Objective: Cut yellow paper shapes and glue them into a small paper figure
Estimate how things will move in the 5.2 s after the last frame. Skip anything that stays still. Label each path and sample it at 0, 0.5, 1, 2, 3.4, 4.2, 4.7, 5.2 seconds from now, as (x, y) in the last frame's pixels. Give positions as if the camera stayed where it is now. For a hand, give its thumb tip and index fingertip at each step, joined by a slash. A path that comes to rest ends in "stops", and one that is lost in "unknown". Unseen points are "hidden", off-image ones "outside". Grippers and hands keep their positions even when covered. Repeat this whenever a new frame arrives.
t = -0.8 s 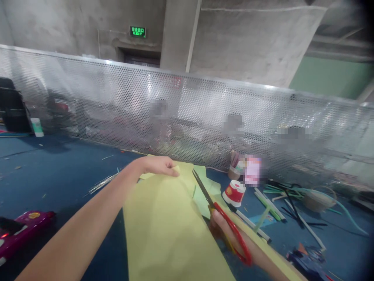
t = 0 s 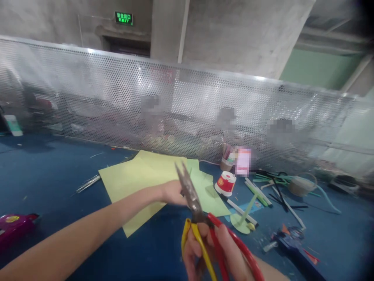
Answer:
scissors with red and yellow handles: (202, 222) (211, 193) (195, 201) stops
long yellow paper strip: (234, 251) (225, 261) (223, 241) (222, 245) stops
green paper stem with round base: (245, 213) (245, 213) (245, 213) (246, 205) (243, 225) (238, 216) (230, 211) (229, 216)
small yellow paper star: (252, 227) (252, 227) (252, 227) (252, 227) (263, 211) (256, 220) (246, 228) (247, 229)
left hand: (191, 204)/(195, 200) (199, 236)/(201, 235) (197, 226)/(199, 227) (228, 215)/(227, 207) (260, 215)/(262, 213) (226, 215)/(225, 213) (227, 209)/(218, 211) (231, 207)/(228, 205)
right hand: (214, 218)/(202, 254) (212, 201)/(216, 202) (202, 221)/(202, 221) (243, 203)/(241, 209) (266, 216)/(261, 207) (256, 221)/(256, 219) (249, 230)/(241, 222) (250, 232)/(241, 225)

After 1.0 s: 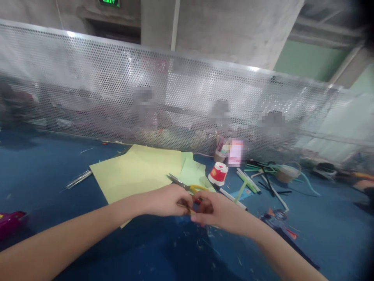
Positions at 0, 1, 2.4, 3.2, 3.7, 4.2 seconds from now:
green paper stem with round base: (240, 194) (234, 192) (231, 210) (228, 202) (221, 198) (220, 204)
small yellow paper star: (242, 212) (242, 212) (251, 196) (244, 205) (236, 213) (236, 214)
left hand: (189, 214)/(191, 215) (218, 202)/(218, 195) (248, 200)/(249, 198) (217, 202)/(216, 200) (217, 197)/(209, 199) (222, 195)/(219, 193)
right hand: (193, 209)/(194, 209) (232, 190)/(231, 196) (253, 201)/(249, 193) (244, 207)/(244, 205) (238, 214)/(231, 208) (239, 217)/(231, 211)

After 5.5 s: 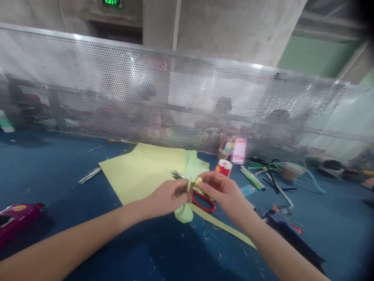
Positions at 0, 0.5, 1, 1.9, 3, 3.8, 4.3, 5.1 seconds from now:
green paper stem with round base: (186, 203) (187, 205) (187, 206) (187, 206) (204, 201) (228, 205) stops
small yellow paper star: (199, 181) (198, 186) (198, 186) (199, 186) (231, 216) stops
dark blue hot glue gun: (283, 226) (283, 226) (283, 226) (283, 226) (287, 221) (280, 219) (275, 217) (269, 217)
left hand: (189, 194)/(192, 198) (193, 191)/(195, 198) (194, 192)/(196, 200) (196, 196)/(198, 190) (225, 205)/(220, 207) (232, 223)/(226, 214) (231, 221)/(225, 216) (230, 218)/(226, 216)
right hand: (199, 184)/(199, 181) (199, 190)/(200, 185) (200, 190)/(199, 186) (201, 190)/(201, 186) (277, 221)/(288, 222) unknown

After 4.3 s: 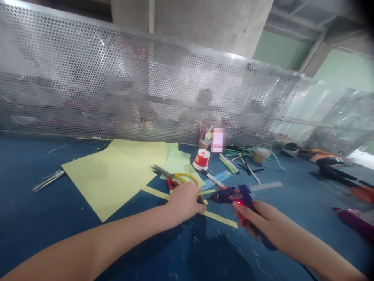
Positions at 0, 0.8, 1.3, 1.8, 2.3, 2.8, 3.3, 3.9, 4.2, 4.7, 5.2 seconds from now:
green paper stem with round base: (203, 193) (202, 194) (203, 194) (202, 194) (190, 187) (183, 193) (174, 205) (175, 226) (174, 227) (176, 215) (176, 214)
small yellow paper star: (206, 202) (206, 204) (206, 204) (206, 204) (206, 200) (205, 202) (210, 181) (196, 180) (193, 181) (190, 179) (191, 178)
dark blue hot glue gun: (240, 198) (234, 199) (235, 199) (235, 196) (246, 200) (244, 207) stops
left hand: (205, 207)/(199, 204) (203, 205)/(200, 204) (203, 206)/(200, 204) (203, 206)/(200, 204) (205, 203)/(203, 200) (203, 205)/(206, 202) (193, 192)/(194, 190) (187, 184)/(192, 205) (186, 185)/(192, 206) (183, 183)/(189, 203) (186, 186)/(187, 200)
right hand: (232, 203)/(241, 225) (229, 204)/(241, 224) (231, 208)/(244, 228) (233, 202)/(244, 222) (247, 207)/(250, 201) (208, 198)/(203, 203) (210, 184)/(210, 186) (196, 185)/(201, 183) (194, 185)/(200, 184) (192, 187)/(195, 181) (194, 183)/(188, 173)

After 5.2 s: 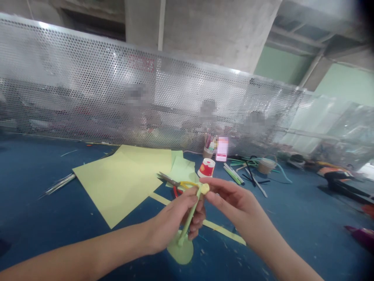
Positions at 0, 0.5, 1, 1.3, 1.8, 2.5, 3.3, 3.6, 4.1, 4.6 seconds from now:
long yellow paper strip: (206, 222) (206, 222) (198, 219) (197, 211) (201, 219) (213, 243) (205, 254) (212, 256) (207, 259) (204, 257)
green paper stem with round base: (188, 222) (191, 217) (181, 214) (177, 212) (177, 215) (177, 211) (176, 214) (177, 216) stops
small yellow paper star: (205, 188) (206, 185) (188, 187) (174, 189) (179, 192) (182, 189) (181, 187) (182, 190) (181, 187) (182, 186)
left hand: (197, 196)/(198, 209) (200, 196)/(201, 202) (186, 198)/(189, 202) (182, 217)/(190, 207) (183, 212)/(190, 205) (185, 204)/(191, 196) (183, 202)/(186, 208) (183, 205)/(188, 203) (184, 203)/(186, 208) (184, 202)/(189, 206)
right hand: (207, 194)/(201, 183) (206, 189)/(203, 185) (204, 223)/(203, 223) (206, 214)/(201, 212) (214, 221)/(211, 224) (191, 208)/(194, 221) (185, 202)/(185, 206) (186, 199)/(184, 203) (188, 204)/(188, 205) unknown

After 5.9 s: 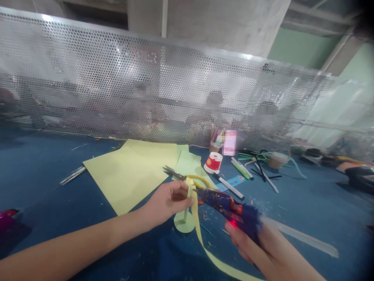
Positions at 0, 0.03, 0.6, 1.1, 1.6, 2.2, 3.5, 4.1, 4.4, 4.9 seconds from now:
long yellow paper strip: (210, 256) (210, 256) (210, 256) (211, 258) (212, 259) (212, 258) (233, 234) (214, 219) (197, 192) (195, 199)
green paper stem with round base: (186, 210) (186, 210) (186, 210) (186, 210) (186, 211) (186, 210) (187, 213) (184, 214) (183, 209) (178, 205)
dark blue hot glue gun: (237, 212) (237, 212) (237, 212) (236, 211) (250, 213) (265, 214) stops
left hand: (195, 201)/(192, 198) (195, 201)/(192, 198) (195, 201)/(192, 196) (195, 201)/(192, 196) (193, 202)/(190, 193) (195, 202)/(190, 195) (195, 205)/(196, 198) (196, 205)/(197, 201) (190, 195)/(193, 196) (189, 192)/(187, 190)

